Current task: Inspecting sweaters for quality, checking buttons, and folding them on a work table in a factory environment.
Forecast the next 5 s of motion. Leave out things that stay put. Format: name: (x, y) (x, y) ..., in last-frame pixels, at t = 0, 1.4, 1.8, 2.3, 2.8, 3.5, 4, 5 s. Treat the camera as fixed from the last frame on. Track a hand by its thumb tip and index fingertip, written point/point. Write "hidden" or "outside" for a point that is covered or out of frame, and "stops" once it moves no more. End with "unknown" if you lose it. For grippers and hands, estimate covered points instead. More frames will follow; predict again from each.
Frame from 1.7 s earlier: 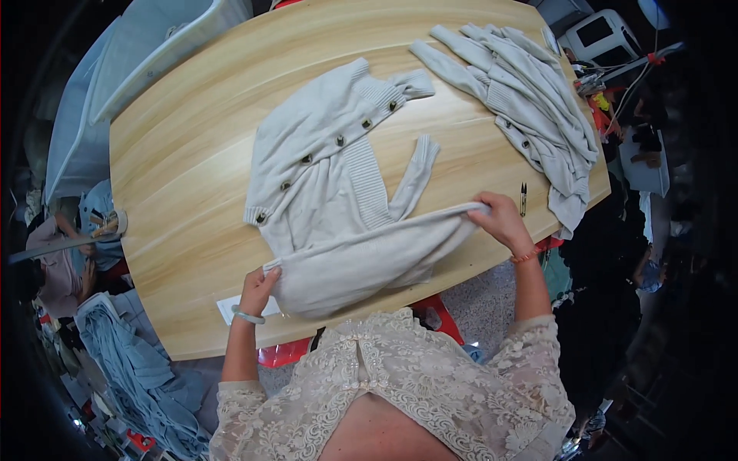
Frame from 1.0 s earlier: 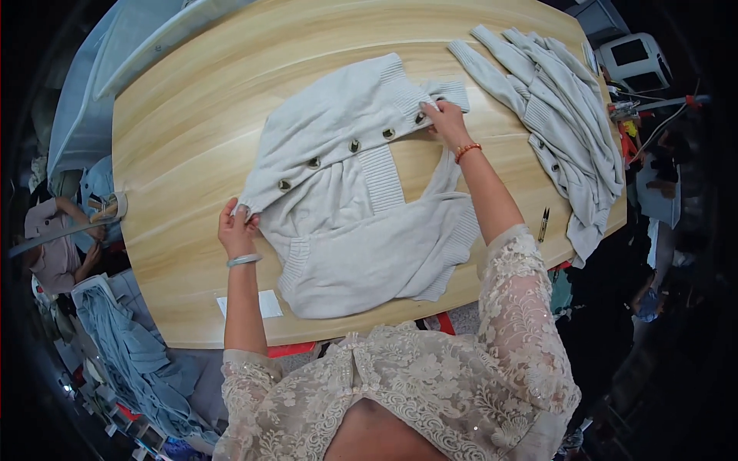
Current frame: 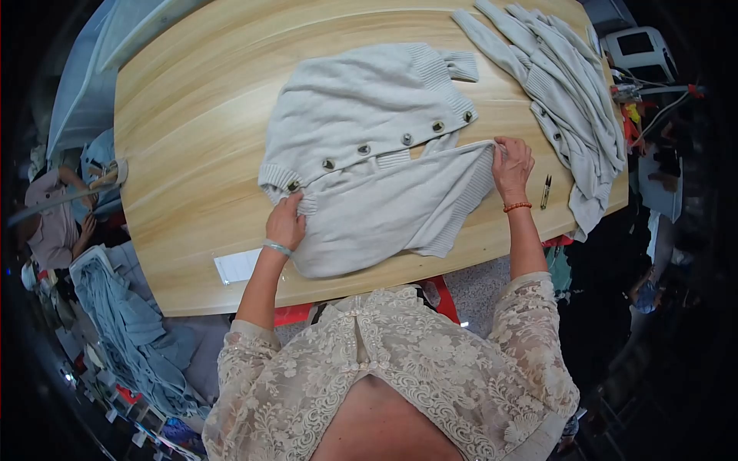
left hand: (302, 215)/(300, 197) (305, 191)/(305, 195) (311, 211)/(313, 199) (303, 205)/(305, 202) (299, 197)/(300, 188) (337, 183)/(336, 185) (333, 202)/(336, 194) (328, 193)/(331, 182)
right hand: (496, 148)/(497, 141) (315, 211)/(313, 190) (319, 209)/(317, 195) (325, 207)/(318, 201) (353, 205)/(352, 202) (346, 199)/(348, 183) (351, 202)/(344, 196) (372, 203)/(370, 199)

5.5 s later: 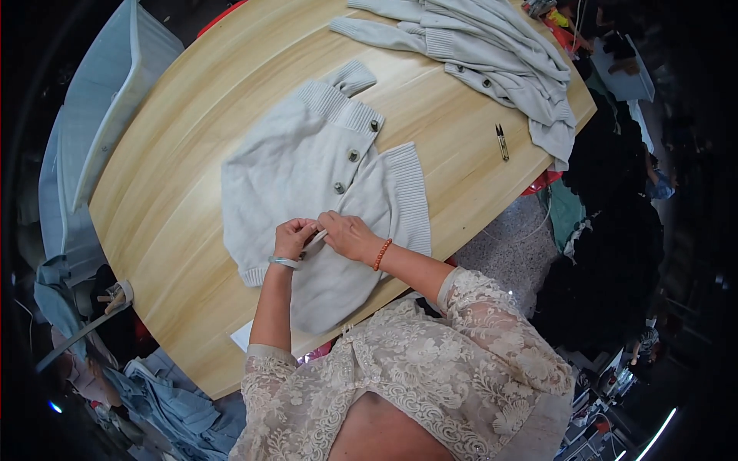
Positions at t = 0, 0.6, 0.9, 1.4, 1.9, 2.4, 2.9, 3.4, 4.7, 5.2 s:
light gray buttoned cardigan: (323, 207) (323, 211) (321, 214) (317, 209) (316, 208) (311, 212) (310, 210) (313, 211) (312, 214) (311, 221)
left hand: (314, 223)/(315, 224) (308, 243)/(314, 234) (305, 244)/(311, 241) (322, 215)/(323, 202) (327, 208)/(328, 211) (321, 223)/(322, 213) (313, 217)/(318, 214) (311, 225)/(311, 226) (345, 211)/(347, 203) (331, 220)/(338, 215)
right hand: (327, 236)/(325, 225) (330, 236)/(325, 235) (321, 242)/(317, 240) (340, 223)/(342, 220) (340, 217)/(337, 206) (330, 220)/(334, 212) (337, 217)/(332, 216) (335, 224)/(338, 219) (351, 214)/(351, 204) (357, 225)/(350, 219)

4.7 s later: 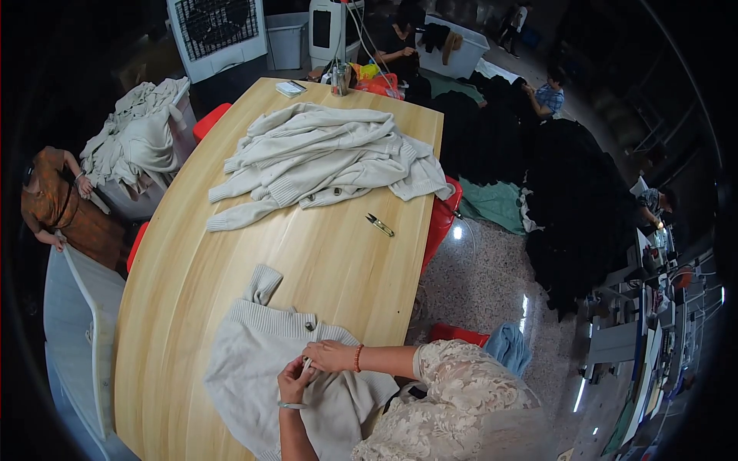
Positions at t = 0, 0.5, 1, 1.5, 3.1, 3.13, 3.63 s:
light gray buttoned cardigan: (288, 380) (292, 385) (291, 390) (294, 386) (293, 389) (291, 389) (295, 396)
left hand: (306, 366)/(304, 359) (303, 377)/(306, 370) (301, 374)/(295, 373) (324, 346)/(321, 346) (317, 364)/(320, 359) (319, 362)/(322, 357) (290, 432)/(267, 430)
right hand: (313, 364)/(308, 357) (323, 369)/(316, 368) (336, 357)/(338, 351) (338, 351)/(336, 348) (335, 360)/(329, 359) (335, 358)/(331, 358) (347, 297)/(349, 294)

